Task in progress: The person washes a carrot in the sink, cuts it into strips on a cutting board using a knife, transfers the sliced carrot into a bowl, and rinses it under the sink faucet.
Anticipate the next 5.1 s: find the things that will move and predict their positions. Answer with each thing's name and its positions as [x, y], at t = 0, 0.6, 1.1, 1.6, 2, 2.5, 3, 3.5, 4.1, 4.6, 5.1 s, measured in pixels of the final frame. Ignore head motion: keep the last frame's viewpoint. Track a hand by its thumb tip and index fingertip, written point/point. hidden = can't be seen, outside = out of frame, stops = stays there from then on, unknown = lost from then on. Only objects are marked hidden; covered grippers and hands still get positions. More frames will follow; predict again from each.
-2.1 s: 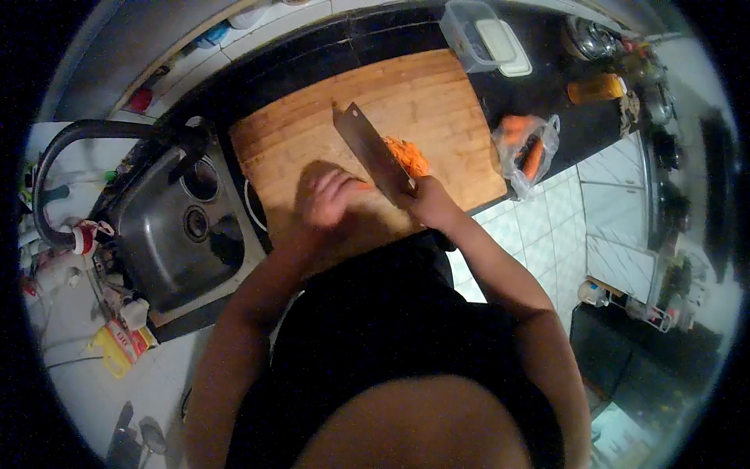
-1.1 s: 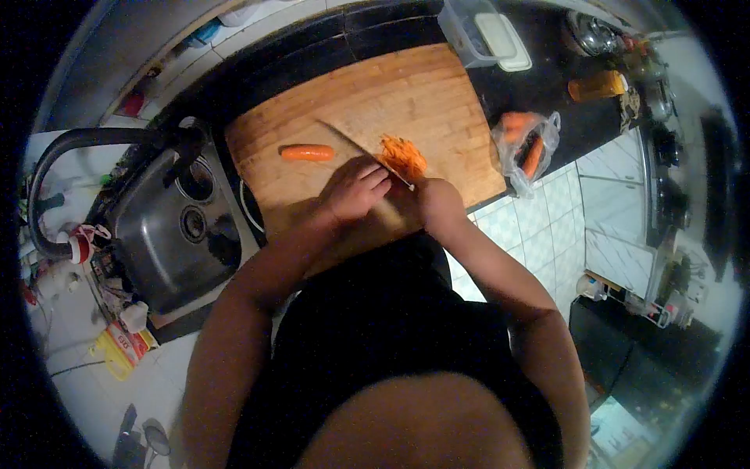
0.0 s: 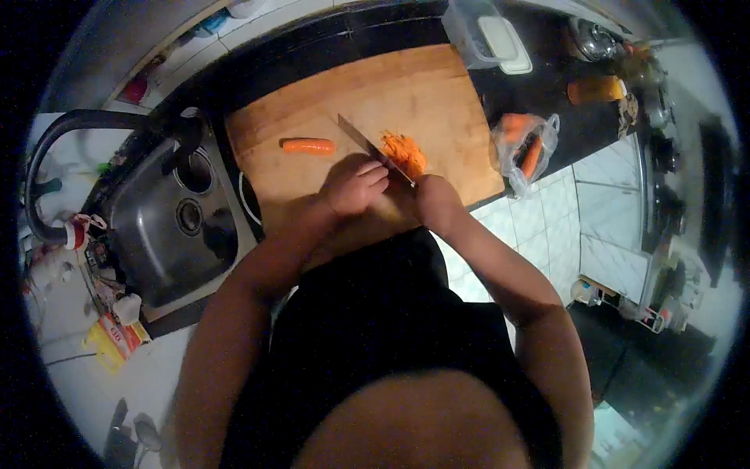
steel cleaver with black handle: [382, 156] [383, 160] [383, 162] [384, 158] [378, 154] [380, 147] [377, 140] [380, 158] [364, 169] [359, 165] [360, 164]
carrot piece: [308, 145] [308, 145] [308, 145] [308, 145] [308, 145] [308, 145] [308, 145] [318, 147] [360, 178] stops
left hand: [377, 190]/[380, 183] [378, 193]/[384, 186] [376, 191]/[380, 184] [378, 190]/[379, 184] [378, 192]/[379, 186] [379, 188]/[382, 182] [373, 190]/[377, 185] [307, 154]/[312, 144] [345, 182]/[352, 175] stops
right hand: [415, 197]/[419, 199] [408, 199]/[415, 201] [406, 200]/[416, 205] [404, 196]/[416, 200] [402, 196]/[416, 202] [398, 187]/[407, 186] [390, 179]/[398, 179] [396, 196]/[409, 194] [407, 206]/[413, 207] [402, 202]/[406, 202] [399, 199]/[407, 201]

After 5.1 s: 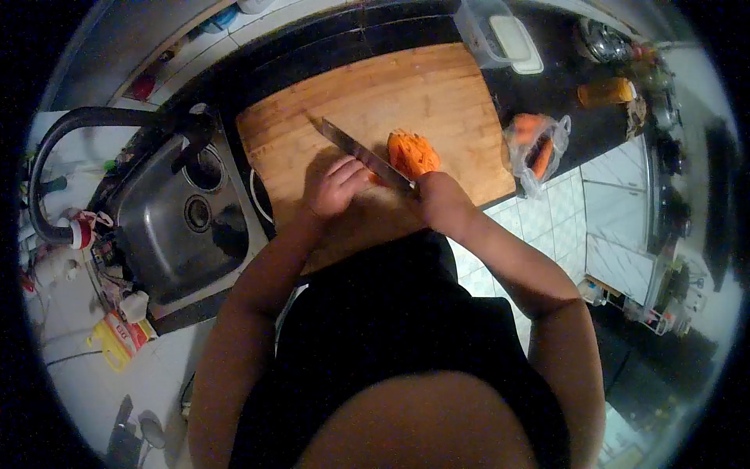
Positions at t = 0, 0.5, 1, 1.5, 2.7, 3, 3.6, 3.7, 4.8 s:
steel cleaver with black handle: [375, 163] [357, 151] [404, 143] [457, 136] [387, 139] [386, 134] [398, 134] [391, 147] [381, 137]
carrot piece: [373, 178] [367, 174] [317, 124] [308, 120] stops
left hand: [359, 182]/[366, 174] [362, 180]/[364, 171] [315, 130]/[320, 116] [380, 168]/[393, 159] [382, 176]/[388, 165] stops
right hand: [413, 199]/[421, 201] [392, 187]/[396, 187] [415, 186]/[415, 183] [455, 179]/[454, 183] [407, 181]/[420, 183] [405, 176]/[417, 173] [414, 179]/[420, 172] [414, 189]/[420, 184] [406, 179]/[414, 178]

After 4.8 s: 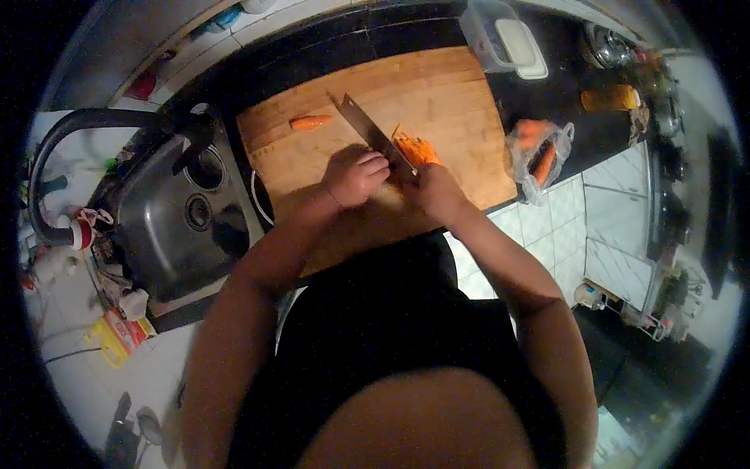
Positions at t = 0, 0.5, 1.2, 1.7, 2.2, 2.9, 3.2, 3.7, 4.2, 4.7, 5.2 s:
steel cleaver with black handle: [383, 142] [401, 131] [382, 157] [394, 135] [390, 175] [430, 140] [455, 123] [428, 163] [419, 184] [427, 149] [375, 168]
carrot piece: [311, 122] [311, 122] [311, 122] [311, 122] [311, 122] [343, 154] [346, 154] [348, 156] [350, 157] [352, 159] [376, 177]
pile of carrot strips: [416, 149] [416, 149] [416, 149] [416, 149] [416, 149] [416, 149] [426, 134] [441, 128] [440, 144] [426, 146] [426, 146]
left hand: [378, 179]/[386, 172] [382, 177]/[386, 173] [376, 177]/[378, 173] [380, 180]/[380, 170] [349, 165]/[343, 160] [338, 164]/[338, 141] [420, 210]/[436, 172] [397, 146]/[396, 130] [430, 129]/[428, 129] [342, 170]/[355, 159] [362, 189]/[371, 181]
right hand: [408, 185]/[415, 183] [413, 176]/[418, 158] [415, 196]/[425, 192] [411, 175]/[417, 172] [408, 212]/[415, 188] [445, 183]/[444, 180] [460, 163]/[460, 169] [465, 191]/[464, 161] [454, 209]/[456, 182] [449, 194]/[447, 186] [414, 205]/[413, 186]

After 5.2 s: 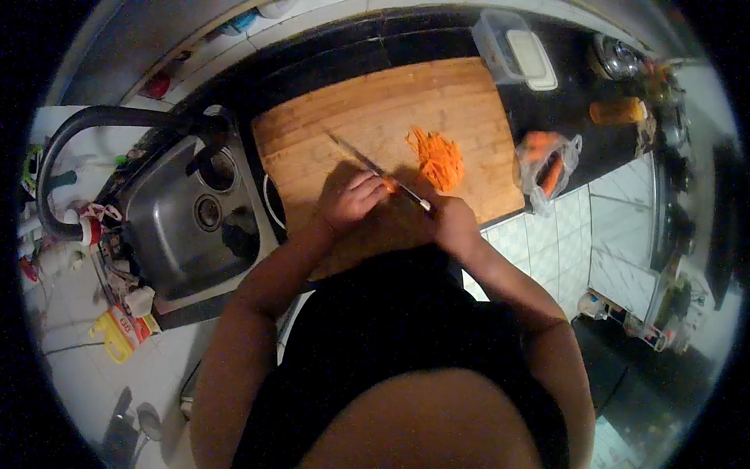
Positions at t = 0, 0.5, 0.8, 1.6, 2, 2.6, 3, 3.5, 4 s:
steel cleaver with black handle: [388, 176] [379, 168] [373, 165] [372, 158] [401, 157] [391, 159] [378, 156] stops
left hand: [374, 196]/[383, 189] [374, 196]/[385, 188] [373, 200]/[385, 191] [374, 196]/[383, 188] [375, 178]/[383, 168] [380, 180]/[382, 172] [378, 180]/[380, 175] [374, 183]/[382, 174] [371, 183]/[378, 175]
right hand: [424, 214]/[424, 195] [417, 203]/[421, 198] [412, 202]/[412, 192] [400, 200]/[403, 183] [418, 194]/[423, 176] [420, 197]/[427, 190] [409, 191]/[413, 186] stops

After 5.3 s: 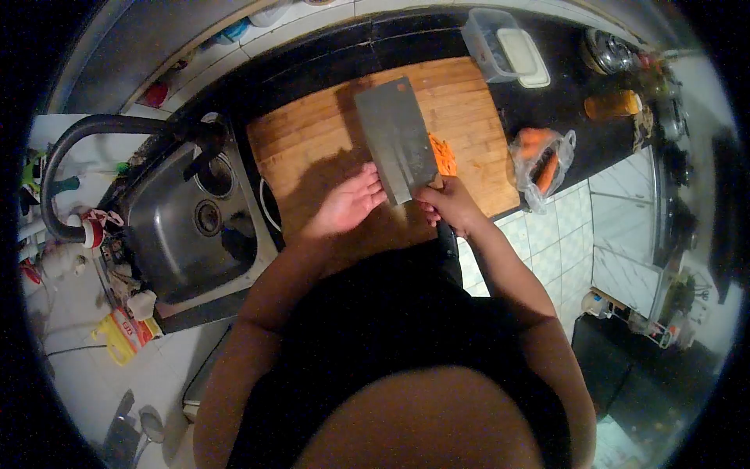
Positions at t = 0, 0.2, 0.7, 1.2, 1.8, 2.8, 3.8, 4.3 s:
steel cleaver with black handle: [398, 148] [432, 145] [422, 143] [440, 142] [413, 152] [428, 140] [391, 171] [384, 163]
left hand: [362, 164]/[386, 163] [368, 172]/[377, 164] [389, 178]/[397, 162] [405, 199]/[416, 187] [398, 200]/[401, 181] [403, 192]/[402, 182] [380, 189]/[386, 182] [377, 189]/[385, 181]
right hand: [415, 193]/[422, 197] [440, 190]/[445, 194] [440, 189]/[447, 185] [454, 188]/[456, 187] [438, 196]/[444, 188] [441, 188]/[446, 187] [427, 204]/[431, 195] [417, 194]/[420, 191]

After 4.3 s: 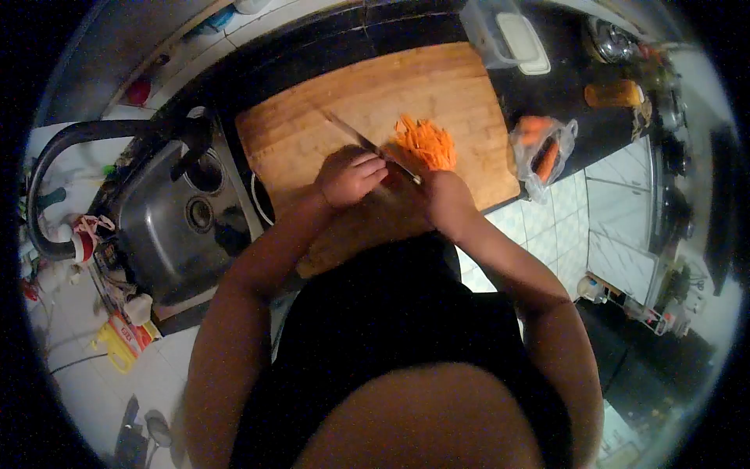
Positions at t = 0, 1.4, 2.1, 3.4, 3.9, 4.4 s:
steel cleaver with black handle: [381, 154] [369, 149] [381, 152] [366, 144] [359, 150] [356, 146]
left hand: [375, 181]/[383, 172] [371, 184]/[376, 177] [375, 185]/[380, 176] [374, 182]/[376, 178] [359, 179]/[363, 174] [359, 178]/[360, 171]
right hand: [417, 186]/[419, 182] [392, 187]/[395, 163] [414, 193]/[414, 183] [393, 185]/[399, 161] [384, 187]/[384, 159] [383, 188]/[383, 161]

